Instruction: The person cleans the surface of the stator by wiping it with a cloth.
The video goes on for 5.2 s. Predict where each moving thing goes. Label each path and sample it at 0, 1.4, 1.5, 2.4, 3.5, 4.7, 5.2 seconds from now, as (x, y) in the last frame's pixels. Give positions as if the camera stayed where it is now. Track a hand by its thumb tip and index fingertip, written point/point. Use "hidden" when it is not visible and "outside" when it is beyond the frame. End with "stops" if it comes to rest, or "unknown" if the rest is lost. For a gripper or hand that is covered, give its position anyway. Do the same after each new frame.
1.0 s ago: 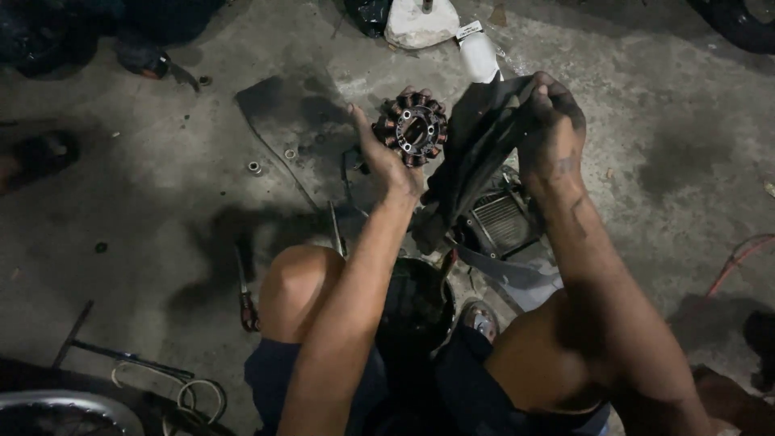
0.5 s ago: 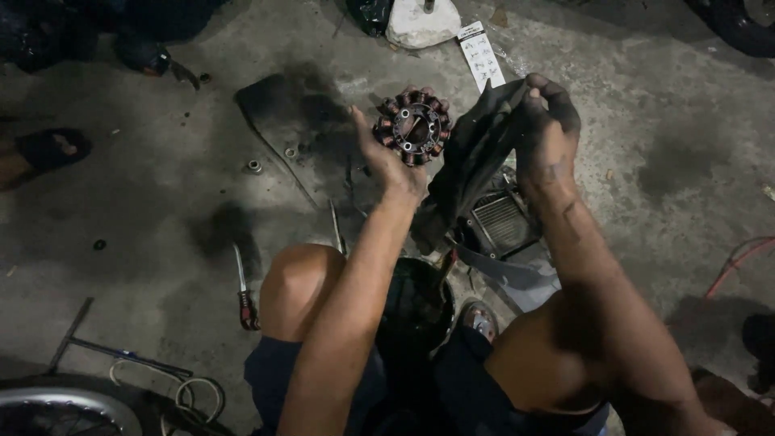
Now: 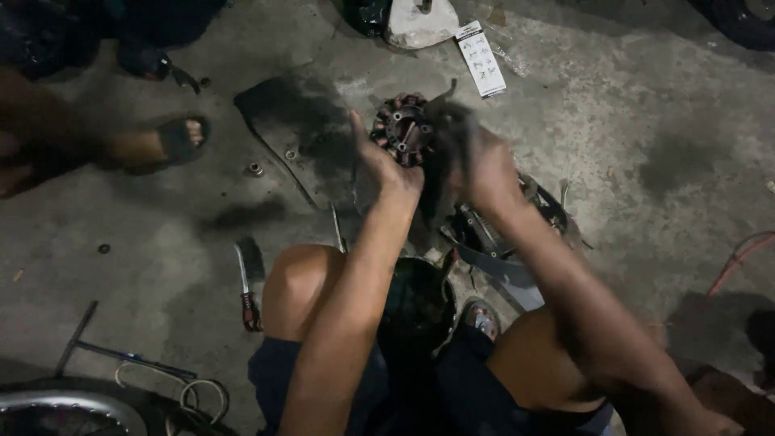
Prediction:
round stator with copper coils: (406, 130) (424, 129) (429, 139) (426, 133) (418, 139) (410, 151) (411, 145)
dark greasy cloth: (442, 160) (467, 142) (458, 169) (468, 193) (474, 168) (445, 194) (471, 193)
left hand: (349, 103)/(393, 111) (376, 104)/(423, 95) (392, 93)/(420, 106) (396, 101)/(419, 90) (398, 101)/(417, 114) (392, 115)/(406, 120) (381, 108)/(403, 111)
right hand: (442, 141)/(453, 125) (502, 96)/(506, 87) (481, 108)/(489, 92) (472, 105)/(467, 119) (511, 125)/(488, 88) (436, 140)/(446, 137) (492, 116)/(495, 108)

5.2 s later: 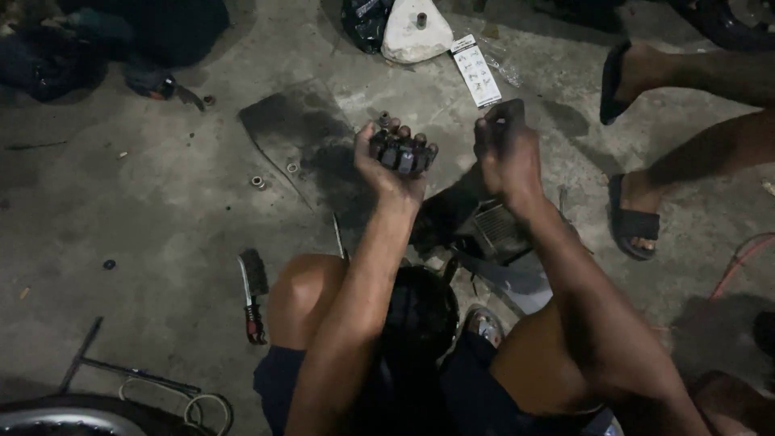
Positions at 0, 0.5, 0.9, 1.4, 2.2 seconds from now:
dark greasy cloth: (461, 199) (445, 190) (438, 205) (442, 203) (441, 191)
left hand: (371, 120)/(394, 121) (373, 126)/(388, 137) (385, 127)/(404, 136) (375, 129)/(390, 137) (378, 132)/(391, 141)
right hand: (478, 124)/(482, 116) (444, 149)/(443, 115) (427, 152)/(430, 143) (417, 162)/(429, 157) (422, 156)/(430, 152)

